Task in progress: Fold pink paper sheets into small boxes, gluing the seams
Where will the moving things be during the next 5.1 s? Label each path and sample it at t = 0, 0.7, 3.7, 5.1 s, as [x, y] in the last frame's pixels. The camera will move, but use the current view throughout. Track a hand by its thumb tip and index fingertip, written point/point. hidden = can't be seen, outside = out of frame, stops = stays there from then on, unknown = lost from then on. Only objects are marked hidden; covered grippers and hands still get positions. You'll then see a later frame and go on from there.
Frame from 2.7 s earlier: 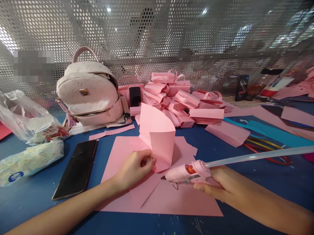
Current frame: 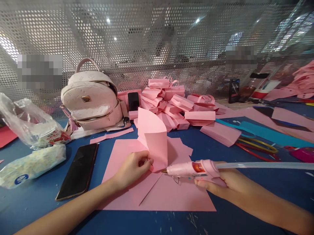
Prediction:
pink hot glue gun: [197, 170] [192, 169] [217, 141] [217, 141]
partly folded pink paper box: [153, 142] [153, 141] [153, 149] [154, 148]
left hand: [152, 160]/[149, 168] [152, 160]/[148, 168] [151, 172]/[156, 175] [153, 171]/[155, 176]

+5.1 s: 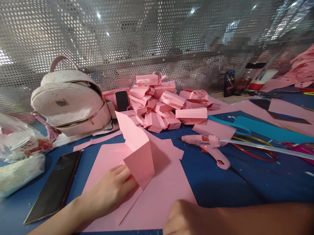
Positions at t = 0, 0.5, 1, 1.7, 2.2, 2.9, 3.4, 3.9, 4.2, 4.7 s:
partly folded pink paper box: [138, 154] [137, 154] [125, 162] [113, 167] [114, 166] stops
left hand: [134, 182]/[138, 186] [139, 190]/[136, 191] [136, 173]/[134, 185] [132, 167]/[130, 183] [131, 168]/[130, 184] [130, 169]/[132, 185] stops

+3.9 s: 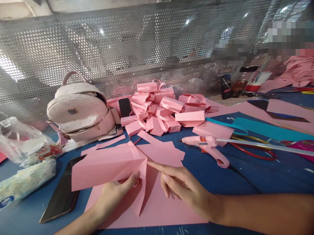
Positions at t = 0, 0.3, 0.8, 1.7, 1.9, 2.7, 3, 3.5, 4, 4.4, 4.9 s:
right hand: [163, 174]/[147, 161] [164, 174]/[148, 160] [164, 173]/[166, 177] [164, 173]/[176, 190] [166, 168]/[176, 185] [155, 171]/[152, 175] [155, 172]/[154, 174] [160, 167]/[158, 171] [158, 175]/[155, 171] [159, 167]/[157, 167] [159, 176]/[160, 169]

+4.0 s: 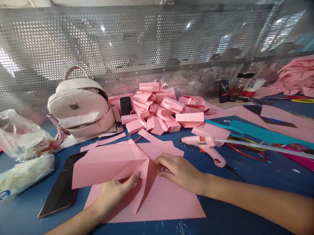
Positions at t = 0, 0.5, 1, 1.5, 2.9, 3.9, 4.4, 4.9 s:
right hand: [159, 172]/[156, 169] [160, 164]/[159, 165] [160, 173]/[162, 166] [159, 167]/[163, 169] [158, 174]/[166, 172] [167, 172]/[175, 176] [170, 172]/[171, 177] [165, 168]/[162, 172]

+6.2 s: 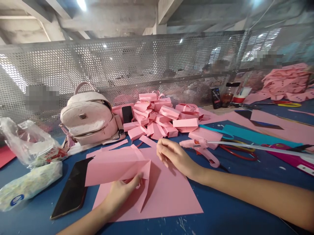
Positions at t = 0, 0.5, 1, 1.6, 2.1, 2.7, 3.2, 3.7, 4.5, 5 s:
partly folded pink paper box: [129, 167] [128, 167] [128, 167] [128, 167] [128, 167] [129, 167] [128, 168] [128, 169] [116, 165] [123, 166]
right hand: [156, 145]/[162, 155] [152, 158]/[151, 158] [154, 156]/[161, 160] [154, 155]/[156, 159] [151, 161]/[154, 168] [153, 159]/[164, 169] unknown

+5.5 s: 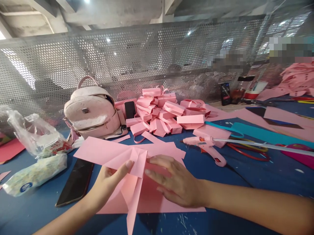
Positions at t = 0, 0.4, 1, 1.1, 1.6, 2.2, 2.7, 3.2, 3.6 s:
partly folded pink paper box: [125, 161] [122, 168] stops
left hand: [134, 158]/[139, 158] [140, 165]/[141, 168] [143, 171]/[134, 181] [143, 171]/[136, 181] [142, 171]/[134, 181] [142, 172]/[140, 179] [140, 171]/[137, 179] [140, 173]/[140, 178] [140, 173]/[136, 182]
right hand: [160, 186]/[146, 171] [160, 190]/[143, 178] [159, 188]/[143, 180] stops

